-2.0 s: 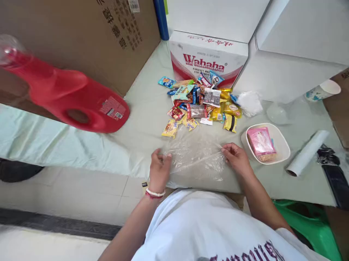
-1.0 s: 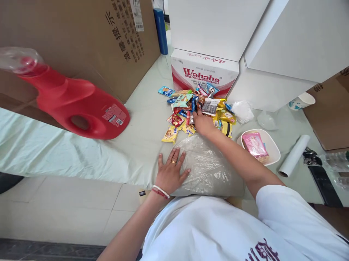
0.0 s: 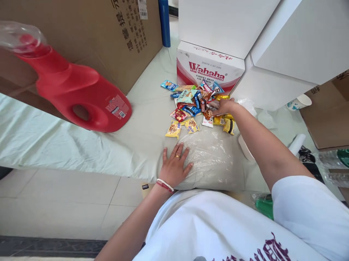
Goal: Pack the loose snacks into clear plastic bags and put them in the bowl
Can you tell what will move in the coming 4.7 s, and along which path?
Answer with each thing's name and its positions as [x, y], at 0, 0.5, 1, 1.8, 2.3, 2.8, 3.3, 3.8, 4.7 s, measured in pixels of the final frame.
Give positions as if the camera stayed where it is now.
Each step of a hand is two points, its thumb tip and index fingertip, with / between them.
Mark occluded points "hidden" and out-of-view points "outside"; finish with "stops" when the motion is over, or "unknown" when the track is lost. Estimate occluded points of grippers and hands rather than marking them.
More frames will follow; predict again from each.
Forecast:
clear plastic bag: [207, 158] [205, 155] [205, 159] [206, 160] [203, 152] [200, 149] [199, 148] [194, 150] [214, 152]
brown snack packets with red ends: [214, 107] [210, 125] [202, 153] [203, 156] [203, 156] [203, 156] [208, 155] [203, 154] [205, 154]
left hand: [191, 163]/[189, 149] [194, 165]/[185, 145] [193, 164]/[185, 145] [180, 167]/[187, 159] [178, 162]/[178, 165] [174, 155]/[178, 148] [205, 158]/[209, 153] [202, 160]/[208, 158] [205, 155]/[205, 155]
right hand: [211, 115]/[220, 106] [213, 135]/[211, 122] [203, 160]/[203, 148] [218, 181]/[213, 163] [229, 162]/[226, 164] [220, 148]/[224, 154] [207, 134]/[206, 128] [207, 157]/[205, 158] [206, 165]/[200, 167]

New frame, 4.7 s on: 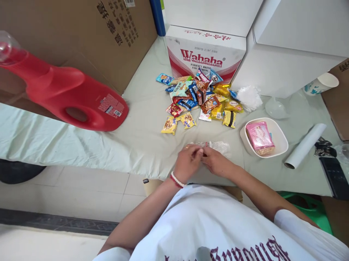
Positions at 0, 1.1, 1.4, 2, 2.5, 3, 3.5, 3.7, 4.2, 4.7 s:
clear plastic bag: [210, 148] [193, 148] [192, 149] [225, 152] [276, 132] stops
brown snack packets with red ends: [201, 150] [193, 148] [192, 149] [223, 152] [275, 132] stops
clear plastic bag: hidden hidden hidden hidden hidden hidden [247, 95] [248, 95] [250, 96] [215, 150]
left hand: [199, 151]/[200, 152] [191, 162]/[194, 153] [192, 152]/[191, 149] [203, 167]/[207, 162] [176, 154]/[177, 153] [176, 155]/[177, 154] [175, 156]/[178, 155] [176, 156]/[178, 155] [175, 157]/[177, 156] [206, 160]/[205, 159]
right hand: [202, 161]/[196, 163] [197, 145]/[196, 147] [199, 147]/[196, 149] [234, 157]/[233, 151] [277, 139]/[278, 139] [281, 133]/[273, 129] [257, 93]/[253, 92] [255, 92]/[254, 89] [255, 100]/[257, 101] [227, 146]/[227, 143]

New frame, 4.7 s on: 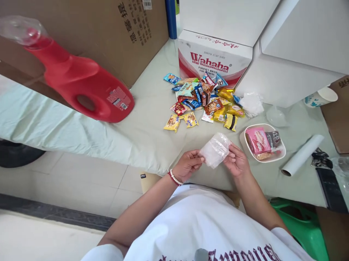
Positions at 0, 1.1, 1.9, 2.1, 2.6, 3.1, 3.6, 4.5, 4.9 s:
clear plastic bag: [215, 150] [213, 144] [215, 148] [216, 143] [216, 136] [201, 147] [199, 143] [196, 152] [202, 151]
left hand: [207, 158]/[204, 157] [188, 141]/[185, 145] [185, 127]/[182, 131] [210, 146]/[205, 157] [224, 154]/[217, 152] [176, 151]/[174, 147] [182, 147]/[187, 143] [171, 163]/[178, 155] [173, 153]/[179, 149]
right hand: [227, 146]/[228, 144] [220, 148]/[220, 149] [236, 157]/[237, 160] [228, 158]/[229, 162] [216, 166]/[215, 164] [226, 166]/[227, 164] [216, 135]/[214, 137] [196, 158]/[189, 156] [174, 169]/[171, 155]

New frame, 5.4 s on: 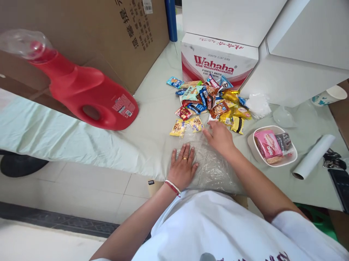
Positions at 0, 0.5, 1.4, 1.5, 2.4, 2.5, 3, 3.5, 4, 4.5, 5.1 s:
clear plastic bag: [204, 159] [208, 158] [210, 161] [209, 163] [204, 161] [203, 161] [204, 159] [204, 152] [205, 147] [205, 147] [203, 152]
yellow snack packet: [195, 125] [195, 107] [206, 138] [202, 146] [199, 151] [198, 151] [203, 151] [203, 151] [203, 151] [203, 151] [199, 150]
yellow snack packet: [178, 128] [178, 128] [203, 141] [200, 148] [197, 152] [196, 153] [200, 152] [200, 152] [200, 152] [200, 152] hidden
left hand: [197, 163]/[194, 149] [198, 165]/[196, 151] [198, 156]/[195, 143] [197, 155]/[194, 142] [185, 158]/[184, 145] [184, 158]/[183, 145] [174, 156]/[183, 150] [180, 159]/[182, 157] [180, 142]/[179, 145] [188, 141]/[177, 126] [176, 143]/[177, 143]
right hand: [203, 130]/[207, 127] [193, 117]/[194, 108] [207, 146]/[201, 130] [207, 153]/[202, 139] [201, 159]/[198, 145] [200, 159]/[198, 144] [220, 190]/[214, 186] [228, 155]/[228, 157] [228, 139]/[225, 137] [196, 126]/[199, 129] [198, 162]/[193, 156]

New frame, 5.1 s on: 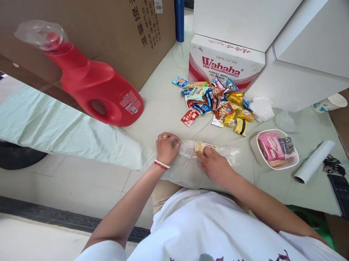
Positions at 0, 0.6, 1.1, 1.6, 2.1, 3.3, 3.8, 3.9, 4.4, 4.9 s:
clear plastic bag: [206, 152] [214, 148] [205, 145] [204, 146] [226, 147] [279, 147] [278, 141] [277, 141] [282, 134] [282, 134]
yellow snack packet: [203, 149] [213, 149] [204, 145] [204, 146] [225, 147] [278, 147] [278, 141] [277, 141] [282, 134] [282, 134]
left hand: [179, 142]/[180, 142] [207, 151]/[211, 145] [205, 155]/[211, 148] [200, 154]/[200, 148] [212, 163]/[210, 151] [265, 178]/[275, 174] [267, 173]/[276, 167] [267, 172]/[276, 166] [244, 164]/[253, 158] [182, 169]/[186, 167]
right hand: [202, 162]/[196, 156] [223, 149]/[224, 142] [208, 140]/[207, 142] [201, 161]/[199, 146] [231, 152]/[230, 145] [284, 142]/[283, 148] [288, 138]/[286, 133] [288, 139]/[280, 135] [290, 139]/[287, 125] [268, 93]/[267, 98]

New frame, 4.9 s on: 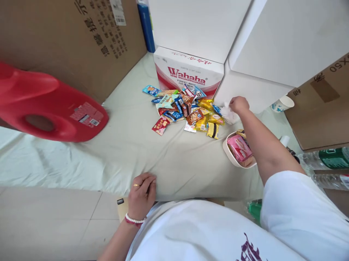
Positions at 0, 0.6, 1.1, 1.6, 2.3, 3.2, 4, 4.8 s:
clear plastic bag: [230, 114] [195, 147] [183, 156] [192, 160] [197, 163] [184, 165] [191, 160] [185, 157]
folded clear plastic bag: hidden [204, 141] [212, 118] stops
left hand: [153, 181]/[156, 178] [195, 160]/[187, 150] [179, 163]/[182, 161] [185, 161]/[186, 164] [183, 163]/[183, 165] [181, 166]/[181, 163] [180, 163]/[181, 169] [166, 159]/[164, 168]
right hand: [232, 98]/[231, 102] [203, 148]/[204, 147] [204, 133]/[205, 134] [200, 154]/[202, 159] [208, 157]/[206, 156] [186, 167]/[187, 171] [193, 172]/[191, 173] [207, 156]/[209, 158]

